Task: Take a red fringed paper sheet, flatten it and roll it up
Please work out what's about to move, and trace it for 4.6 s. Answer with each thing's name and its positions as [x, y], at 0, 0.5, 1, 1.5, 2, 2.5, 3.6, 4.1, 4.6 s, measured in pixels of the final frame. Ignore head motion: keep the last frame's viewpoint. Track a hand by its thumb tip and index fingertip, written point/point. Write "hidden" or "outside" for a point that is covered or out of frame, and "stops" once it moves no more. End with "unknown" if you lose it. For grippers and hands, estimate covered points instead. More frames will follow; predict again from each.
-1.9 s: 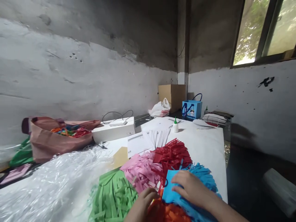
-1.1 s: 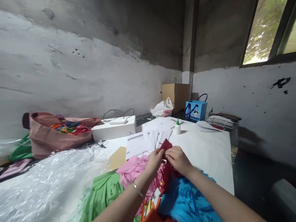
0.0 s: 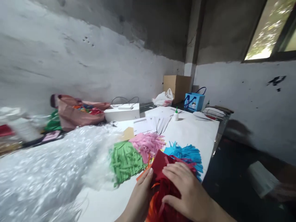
stack of red fringed paper: [170, 180] [165, 190] [161, 190] stops
left hand: [156, 167]/[159, 169] [140, 183]/[141, 176] [141, 178]/[143, 178] [143, 177]/[146, 180] [144, 172]/[144, 181] [144, 174]/[144, 182] [145, 177]/[147, 181] stops
right hand: [167, 193]/[164, 174] [147, 194]/[148, 180] [147, 178]/[150, 180] [150, 171]/[150, 177] [150, 181]/[148, 182] [153, 176]/[152, 184] [152, 175]/[153, 179] [155, 176]/[155, 180] [150, 176]/[149, 179]

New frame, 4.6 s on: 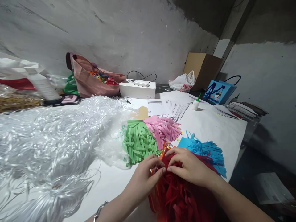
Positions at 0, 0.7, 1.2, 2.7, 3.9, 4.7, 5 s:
stack of red fringed paper: [184, 189] [184, 190] [184, 189] [202, 155] [218, 143] stops
red fringed paper sheet: hidden hidden hidden [180, 177] outside hidden hidden
left hand: [165, 169]/[165, 173] [165, 169]/[166, 172] [161, 168]/[165, 167] [172, 165]/[168, 167] outside unknown
right hand: [169, 168]/[169, 172] [168, 168]/[169, 174] [168, 171]/[165, 167] [239, 126]/[239, 129] outside unknown

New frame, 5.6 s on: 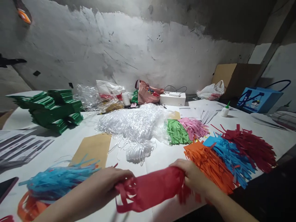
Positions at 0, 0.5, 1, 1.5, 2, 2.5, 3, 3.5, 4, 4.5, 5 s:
red fringed paper sheet: [154, 188] [154, 182] [160, 176] [158, 176] [155, 176] [156, 177] [155, 174] [155, 178] [155, 180] [151, 181] [155, 178]
right hand: [174, 173]/[167, 171] [175, 173]/[168, 166] [179, 184]/[170, 183] [169, 180]/[166, 183] [163, 175]/[162, 175] [167, 174]/[165, 180] [164, 164]/[166, 170] [159, 196]/[159, 189] [161, 182]/[158, 180] [165, 176]/[160, 179] [163, 175]/[159, 174]

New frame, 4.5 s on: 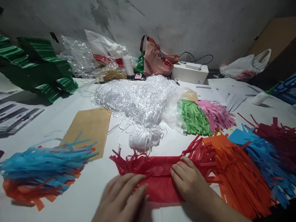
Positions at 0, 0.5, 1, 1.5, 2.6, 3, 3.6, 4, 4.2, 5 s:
red fringed paper sheet: [160, 178] [165, 176] [164, 172] [161, 174] [164, 177] [164, 174] [161, 178] [162, 176] [163, 175] [163, 173]
right hand: [178, 176]/[171, 177] [177, 176]/[171, 171] [179, 161]/[177, 163] [173, 172]/[168, 172] [180, 163]/[177, 167] [179, 161]/[178, 165] [165, 170]/[167, 177] [176, 166]/[174, 170] [178, 163]/[175, 167] [167, 166]/[167, 171]

